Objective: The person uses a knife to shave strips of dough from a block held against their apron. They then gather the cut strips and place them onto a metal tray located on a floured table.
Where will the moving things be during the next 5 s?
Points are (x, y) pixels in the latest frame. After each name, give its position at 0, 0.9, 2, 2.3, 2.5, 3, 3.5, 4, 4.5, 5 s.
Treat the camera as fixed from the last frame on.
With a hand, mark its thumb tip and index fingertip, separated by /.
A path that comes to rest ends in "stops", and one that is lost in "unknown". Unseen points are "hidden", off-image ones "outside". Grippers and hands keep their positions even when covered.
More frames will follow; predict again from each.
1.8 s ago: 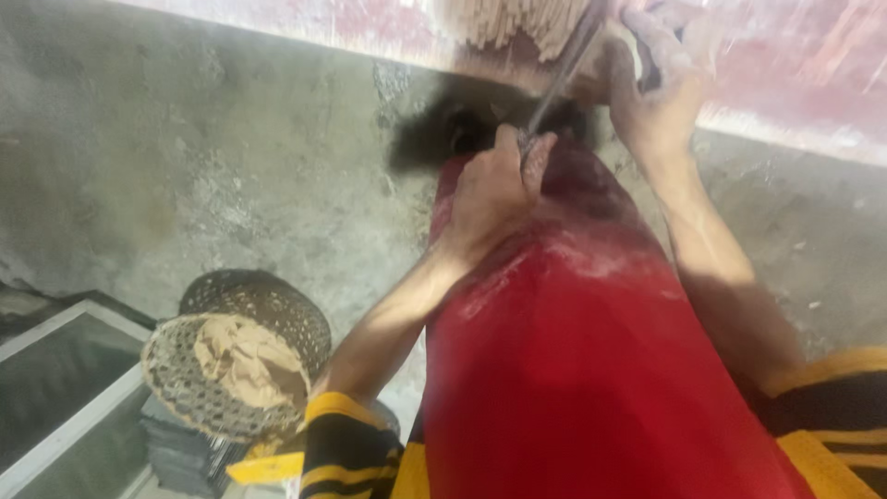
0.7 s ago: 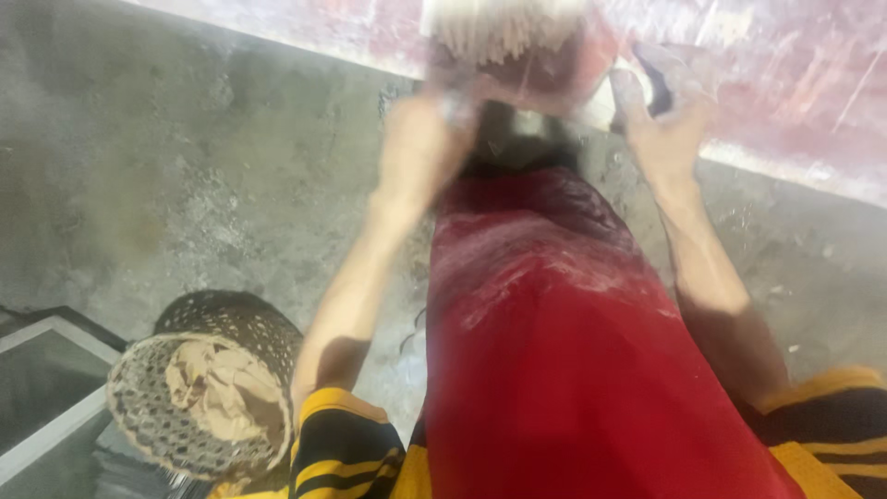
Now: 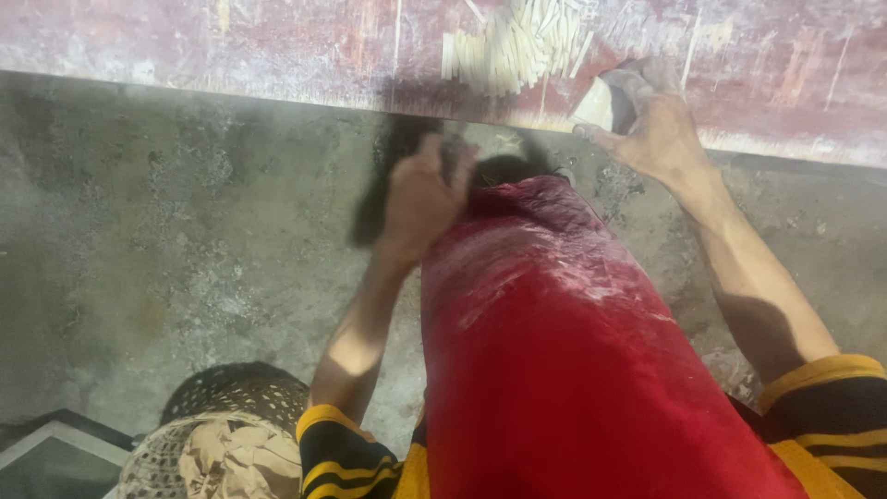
long metal knife: (450, 139) (564, 130) (553, 139) (561, 135) (563, 132) (557, 142) (538, 166) (546, 145) (523, 142) (504, 157)
block of folded dough: (599, 105) (598, 113) (590, 111) (603, 106) (606, 102) (599, 105) (594, 112) (591, 108) (593, 110) (569, 106)
left hand: (471, 150)/(458, 156) (560, 175)/(532, 183) (552, 175)/(529, 189) (564, 166)/(538, 180) (565, 165)/(536, 172) (558, 181)/(531, 195) (542, 188)/(516, 199) (546, 177)/(525, 199) (527, 158)/(506, 175) (512, 185)/(497, 201)
right hand: (581, 138)/(609, 74) (593, 103)/(602, 85) (591, 108)/(596, 92) (596, 101)/(601, 89) (595, 102)/(600, 88) (595, 105)/(601, 88) (586, 104)/(596, 92) (582, 111)/(600, 94) (583, 117)/(604, 91) (550, 124)/(587, 37)

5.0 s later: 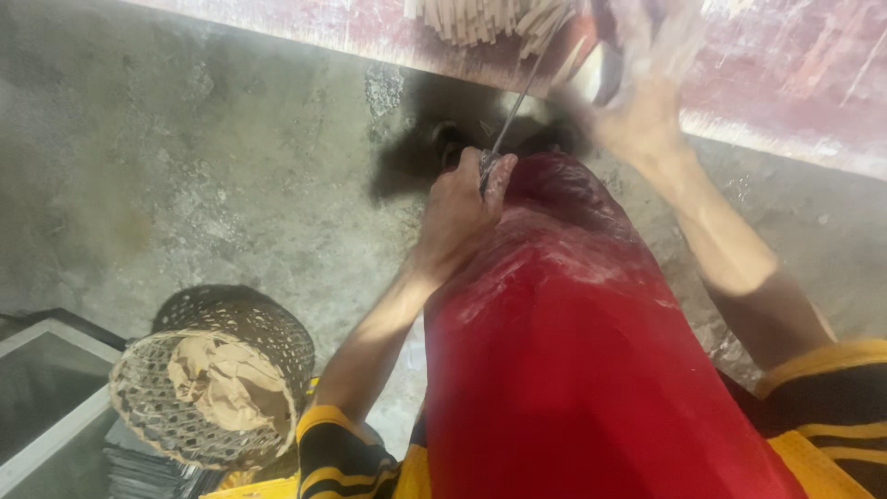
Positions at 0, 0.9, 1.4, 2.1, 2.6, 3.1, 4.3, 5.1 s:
long metal knife: (504, 128) (553, 111) (548, 115) (547, 71) (502, 172) (525, 148) (585, 122) (585, 117)
block of folded dough: (593, 72) (626, 61) (618, 60) (629, 60) (623, 75) (628, 80) (646, 86) (649, 75)
left hand: (510, 164)/(490, 178) (548, 156)/(518, 171) (540, 162)/(512, 174) (549, 108)/(523, 110) (494, 206)/(471, 209) (524, 181)/(499, 189) (574, 156)/(543, 167) (581, 155)/(547, 164)
right hand: (566, 90)/outside (610, 70)/(670, 16) (603, 65)/(654, 13) (617, 60)/outside (594, 98)/(638, 46) (626, 87)/(657, 52) (636, 78)/(674, 58) (636, 82)/(677, 57)

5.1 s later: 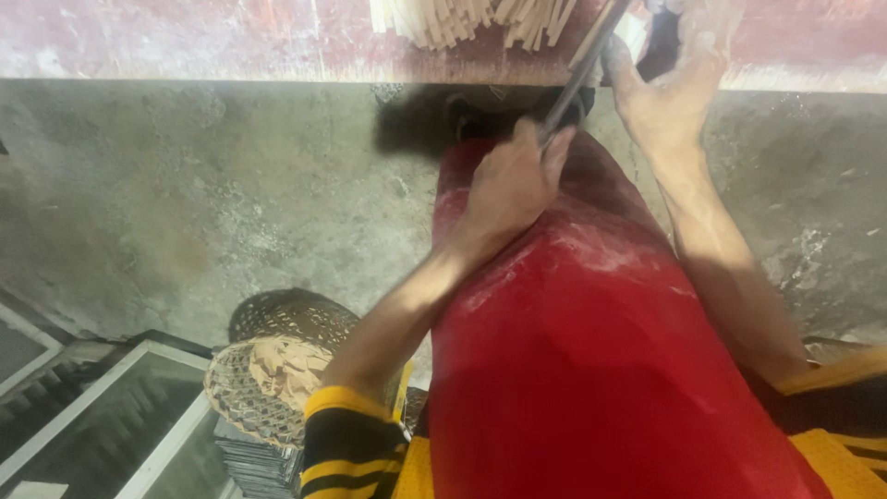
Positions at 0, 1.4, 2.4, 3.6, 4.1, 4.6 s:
long metal knife: (568, 94) (537, 108) (554, 102) (540, 127) (563, 93) (554, 106)
block of folded dough: (629, 36) (606, 32) (620, 22) (616, 28) (624, 25) (627, 21)
left hand: (569, 137)/(539, 150) (537, 161)/(515, 177) (553, 153)/(528, 169) (545, 162)/(525, 181) (568, 135)/(541, 151) (548, 161)/(534, 181)
right hand: (616, 47)/(658, 9) (610, 51)/(638, 30) (625, 43)/(648, 1) (618, 39)/outside (614, 26)/outside (616, 29)/(635, 4)

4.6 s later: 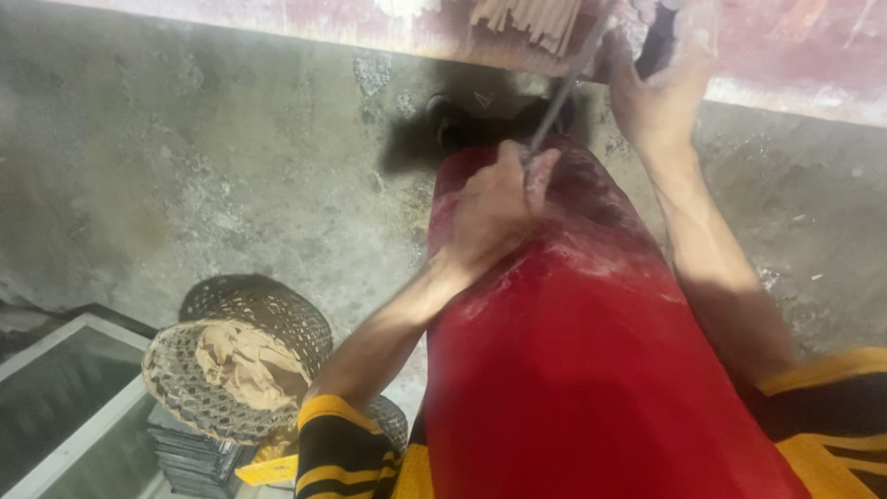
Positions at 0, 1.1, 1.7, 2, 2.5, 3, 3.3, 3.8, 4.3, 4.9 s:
long metal knife: (554, 108) (547, 107) (517, 101) (539, 110) (545, 117) (270, 23) outside (151, 9) stops
block of folded dough: (628, 35) (613, 35) (603, 19) (606, 26) (616, 25) hidden hidden hidden hidden hidden
pile of dough strips: (499, 14) (499, 14) (499, 14) (499, 14) (499, 14) (499, 14) (499, 14) outside outside outside
left hand: (542, 162)/(524, 180) (546, 159)/(518, 174) (524, 156)/(510, 171) (544, 157)/(517, 169) (544, 151)/(525, 165) (302, 82)/(285, 92) (272, 19)/outside (518, 27)/outside outside outside
right hand: (617, 41)/(637, 19) (608, 46)/(632, 12) (599, 39)/(624, 12) (589, 44)/(610, 2) (598, 45)/(616, 16) (588, 48)/(605, 13) (607, 24)/outside outside outside outside

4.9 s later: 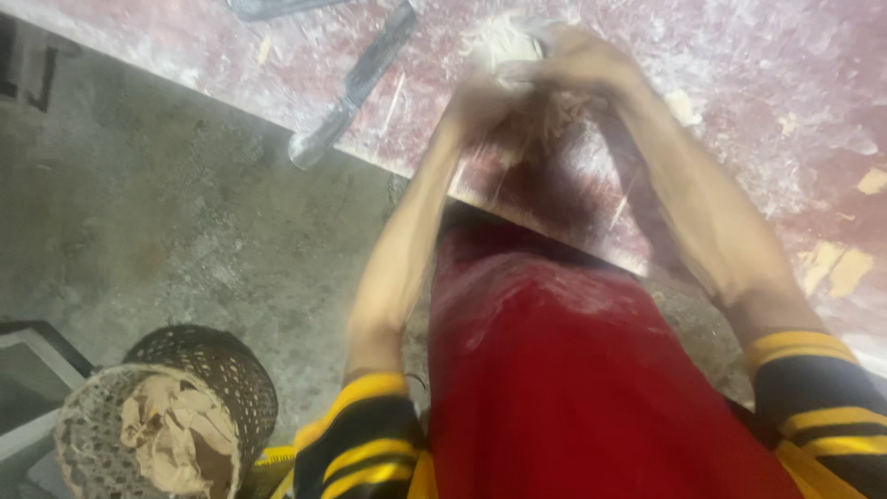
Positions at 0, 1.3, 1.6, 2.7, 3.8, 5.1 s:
pile of dough strips: (524, 69) (534, 53) (542, 50) (557, 71) (559, 86) (556, 66)
left hand: (544, 86)/(523, 71) (518, 59)/(498, 60) (563, 63)/(553, 41) (557, 100)/(544, 30) (551, 39)/outside (577, 20)/(589, 11)
right hand: (505, 71)/(524, 17) (592, 63)/(609, 54) (540, 37)/(564, 12) (544, 69)/(571, 41) (579, 61)/(586, 33) (600, 22)/(605, 8)

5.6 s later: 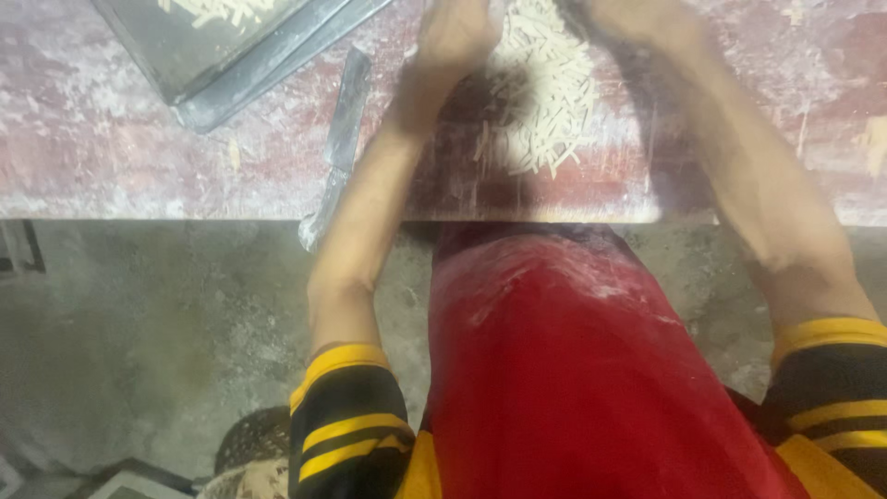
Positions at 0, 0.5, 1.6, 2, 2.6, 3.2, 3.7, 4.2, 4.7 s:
pile of dough strips: (536, 86) (522, 96) (524, 99) (527, 87) (502, 84) (511, 102) (514, 111) (519, 111) (510, 111)
left hand: (498, 5)/(489, 8) (505, 72)/(502, 53) (499, 61)/(496, 69) (487, 82)/(489, 59) (470, 92)/(471, 70) (489, 98)/(499, 76) (484, 166)/(505, 149) (519, 116)/(550, 103) (473, 118)/(485, 110)
right hand: (548, 5)/outside (556, 46)/(545, 27) (559, 38)/(548, 55) (558, 130)/outside (551, 37)/(557, 7) (508, 2)/(503, 35) (561, 175)/(551, 64) (563, 119)/(558, 117) (550, 102)/(572, 28)

